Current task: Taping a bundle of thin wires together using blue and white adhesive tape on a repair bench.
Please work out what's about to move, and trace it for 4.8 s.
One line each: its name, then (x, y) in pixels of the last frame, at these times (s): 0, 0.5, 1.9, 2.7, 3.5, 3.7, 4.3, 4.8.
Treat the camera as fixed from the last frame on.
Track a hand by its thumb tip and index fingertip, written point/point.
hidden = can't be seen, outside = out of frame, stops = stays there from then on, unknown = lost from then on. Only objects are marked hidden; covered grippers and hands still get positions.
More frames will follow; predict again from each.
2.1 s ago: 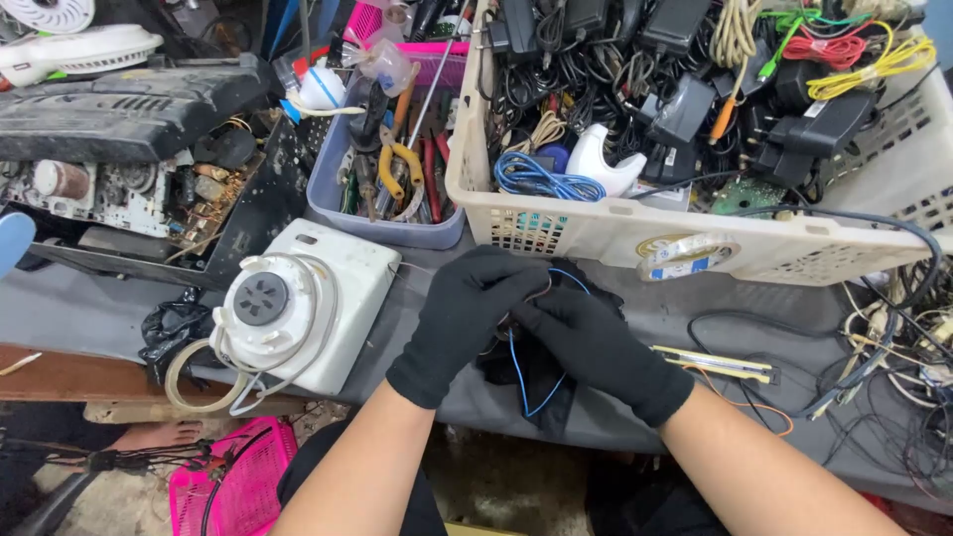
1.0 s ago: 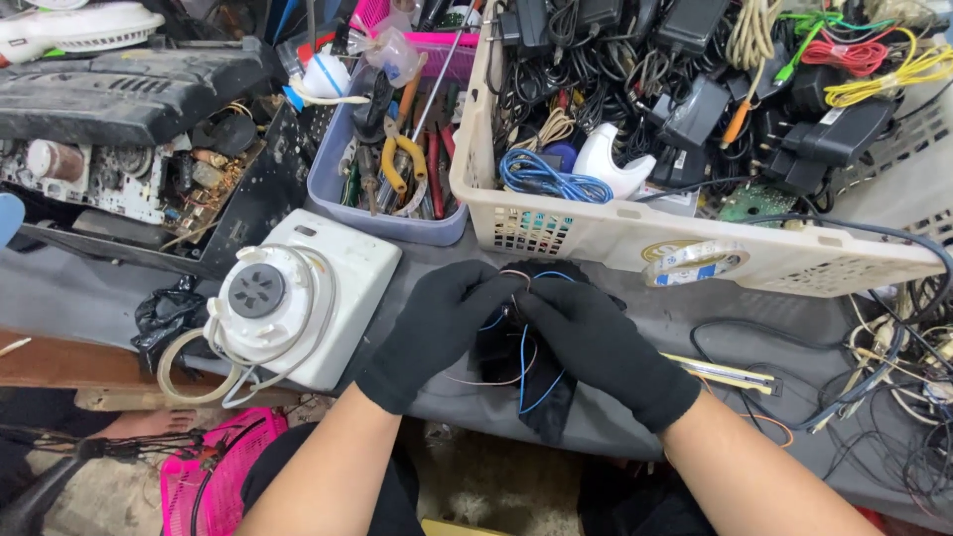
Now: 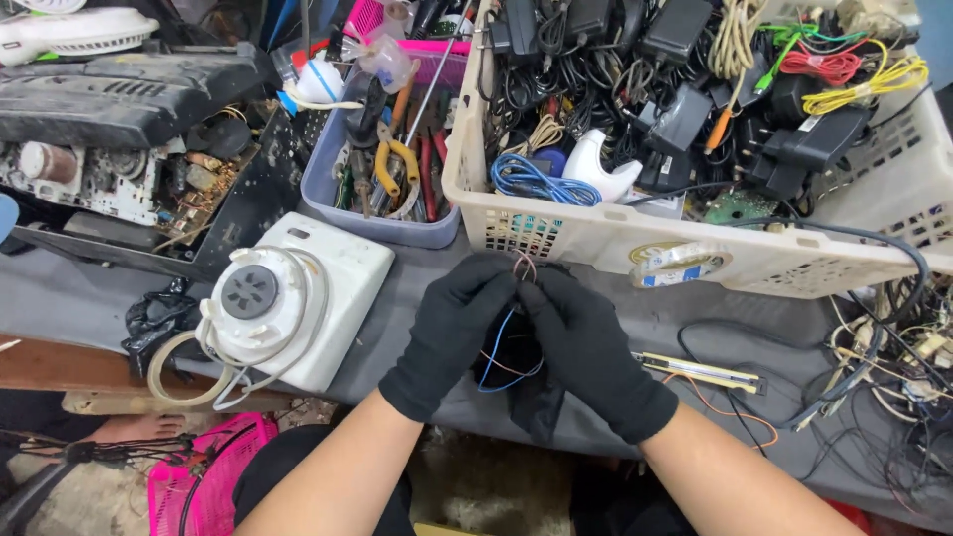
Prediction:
pink and blue wire bundle with small metal component: (521, 280) (527, 278) (555, 277) (553, 279) (548, 283) (536, 286) (528, 290) (512, 303)
left hand: (512, 274)/(519, 265) (513, 267)/(522, 265) (544, 311)/(542, 260) (529, 296)/(533, 266) (537, 298)/(533, 258) (542, 305)/(532, 251) (539, 295)/(535, 271) (510, 292)/(514, 288)
right hand: (522, 278)/(511, 283) (522, 285)/(515, 310) (538, 277)/(518, 268) (522, 267)/(515, 265) (549, 253)/(528, 268) (532, 261)/(514, 275) (516, 301)/(505, 276) (519, 311)/(502, 322)

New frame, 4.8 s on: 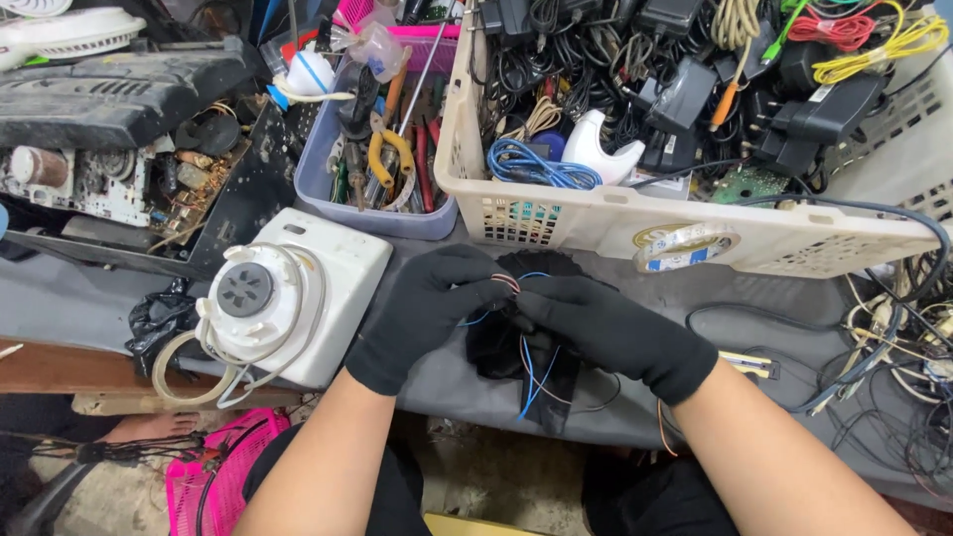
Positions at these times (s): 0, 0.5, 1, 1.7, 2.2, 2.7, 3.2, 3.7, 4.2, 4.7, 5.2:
pink and blue wire bundle with small metal component: (509, 292) (511, 298) (540, 271) (544, 284) (544, 284) (517, 288) (513, 283) (514, 282) (518, 287) (516, 278) (515, 278)
left hand: (506, 281)/(509, 277) (510, 285)/(515, 280) (544, 334)/(528, 289) (535, 308)/(541, 311) (505, 284)/(503, 299) (503, 255)/(507, 282) (507, 270)/(505, 243) (501, 269)/(507, 250) (510, 283)/(516, 259) (500, 262)/(505, 250) (509, 266)/(512, 252)
right hand: (516, 300)/(500, 312) (511, 306)/(511, 331) (545, 247)/(543, 244) (558, 227)/(548, 233) (557, 233)/(541, 260) (513, 275)/(505, 298) (509, 280)/(502, 282) (498, 278)/(495, 273) (507, 286)/(508, 297) (519, 262)/(509, 258) (507, 275)/(497, 276)

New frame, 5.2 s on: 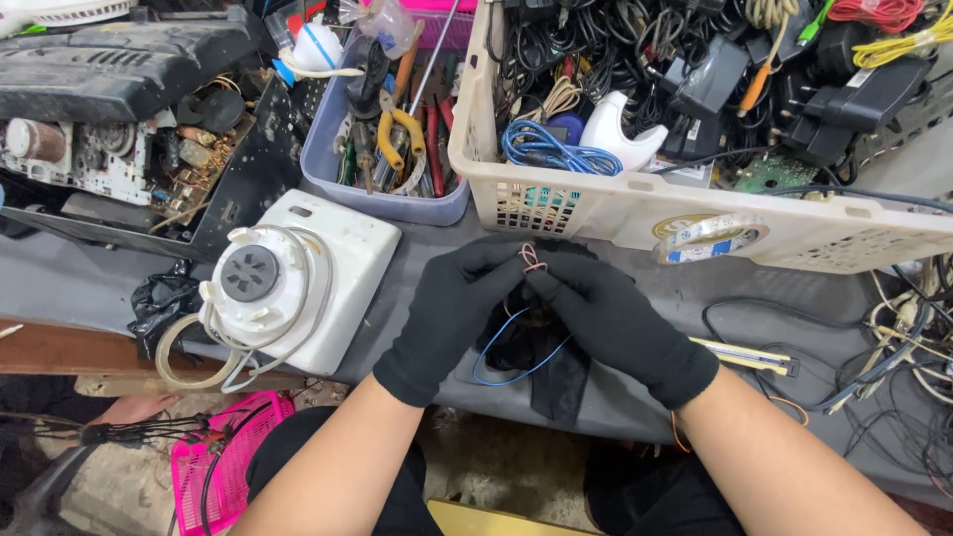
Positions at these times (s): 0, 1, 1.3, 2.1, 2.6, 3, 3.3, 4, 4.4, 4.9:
pink and blue wire bundle with small metal component: (530, 266) (552, 252) (561, 264) (554, 262) (535, 269) (524, 273) (521, 277) (532, 269) (536, 272) (532, 281)
left hand: (524, 254)/(527, 239) (551, 289)/(539, 259) (544, 292)/(542, 270) (539, 298)/(541, 302) (514, 282)/(515, 304) (511, 263)/(521, 284) (505, 262)/(517, 288) (536, 276)/(531, 241) (535, 277)/(533, 250) (528, 275)/(526, 265)
right hand: (523, 263)/(511, 264) (546, 243)/(534, 244) (563, 226)/(542, 234) (555, 239)/(537, 242) (533, 252)/(523, 256) (509, 265)/(506, 273) (513, 279)/(521, 274) (524, 292)/(531, 271) (531, 298)/(544, 262) (517, 308)/(524, 255)

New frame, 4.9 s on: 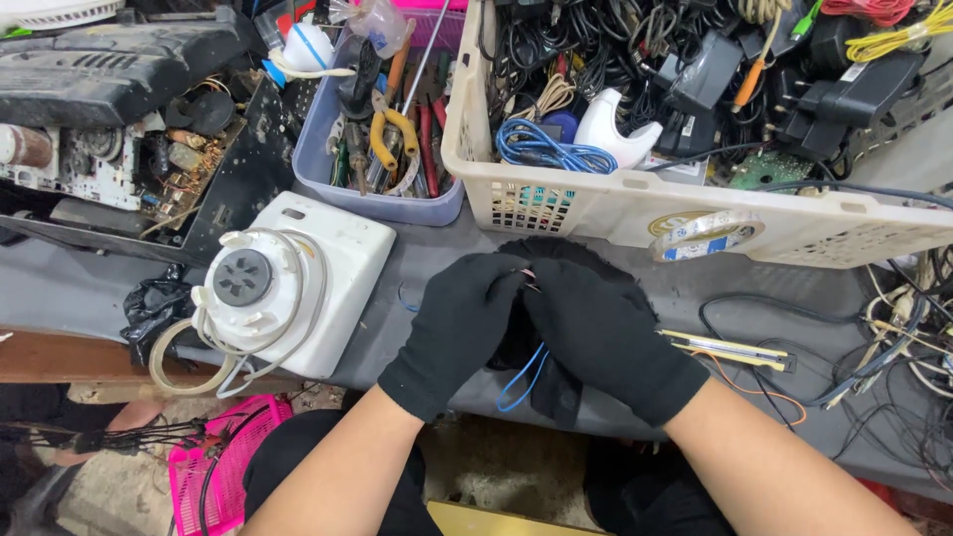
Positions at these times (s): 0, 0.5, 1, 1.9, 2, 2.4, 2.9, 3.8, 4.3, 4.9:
pink and blue wire bundle with small metal component: (529, 280) (511, 276) (516, 271) (522, 301) (524, 301) (531, 290) (544, 278) (557, 282) stops
blue and white tape roll: (704, 235) (704, 235) (704, 235) (704, 235) (704, 235) (704, 235) (704, 235) (685, 248) (695, 267) (706, 272)
left hand: (525, 274)/(523, 264) (503, 260)/(506, 259) (514, 265)/(532, 229) (533, 299)/(539, 284) (541, 301)/(544, 279) (545, 301)/(544, 264) (519, 287)/(521, 262) (529, 281)/(525, 268) (530, 278)/(525, 272) (528, 281)/(528, 264)
right hand: (515, 307)/(521, 253) (514, 298)/(509, 246) (507, 268)/(490, 257) (523, 301)/(502, 284) (522, 304)/(499, 287) (525, 277)/(503, 255) (635, 257)/(616, 235) (736, 224)/(749, 213) (765, 230)/(749, 216) (772, 233)/(753, 223)

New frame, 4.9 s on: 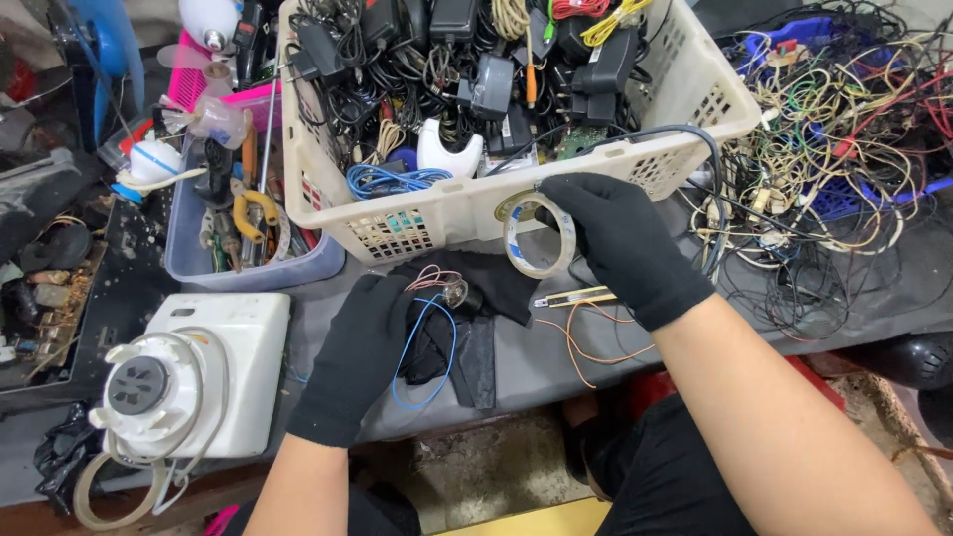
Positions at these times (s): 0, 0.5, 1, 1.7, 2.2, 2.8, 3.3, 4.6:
pink and blue wire bundle with small metal component: (433, 286) (433, 287) (421, 286) (429, 283) (435, 279) (432, 283) (421, 282) (411, 282)
blue and white tape roll: (539, 235) (538, 236) (468, 318) (457, 328) (463, 327) (456, 330) (438, 327) (419, 326)
left hand: (410, 294)/(409, 280) (410, 294)/(412, 284) (412, 296)/(412, 277) (430, 302)/(423, 278) (422, 291)/(429, 289) (416, 287)/(427, 290) (404, 286)/(413, 284) (396, 284)/(390, 266)
right hand: (545, 189)/(540, 186) (537, 190)/(529, 196) (438, 273)/(440, 286) (422, 284)/(422, 299) (430, 283)/(435, 295) (435, 309)/(436, 293) (427, 283)/(413, 249) (421, 290)/(398, 264)

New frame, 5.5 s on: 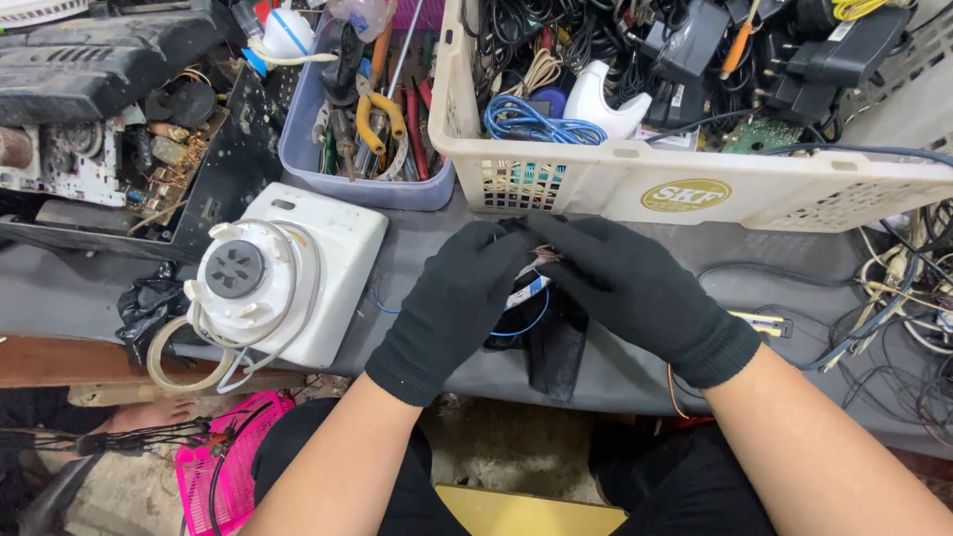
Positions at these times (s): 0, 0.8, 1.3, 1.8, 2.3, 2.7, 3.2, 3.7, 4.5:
pink and blue wire bundle with small metal component: (542, 256) (514, 246) (510, 245) (494, 278) (487, 285) (483, 275) (473, 297) (474, 294) (494, 287)
blue and white tape roll: (524, 289) (510, 287) (514, 294) (504, 302) (501, 273) (492, 256) (484, 259) (481, 252) (484, 229)
left hand: (524, 259)/(537, 236) (486, 221)/(496, 207) (500, 232)/(512, 231) (507, 248)/(520, 258) (507, 227)/(504, 250) (497, 227)/(489, 245) (491, 210)/(484, 243) (489, 219)/(478, 262) (502, 233)/(500, 248)
right hand: (546, 268)/(527, 214) (541, 249)/(526, 220) (538, 241)/(524, 223) (528, 283)/(505, 251) (533, 294)/(497, 256) (522, 273)/(498, 247) (508, 293)/(490, 265) (503, 295)/(492, 278) (516, 271)/(517, 270)

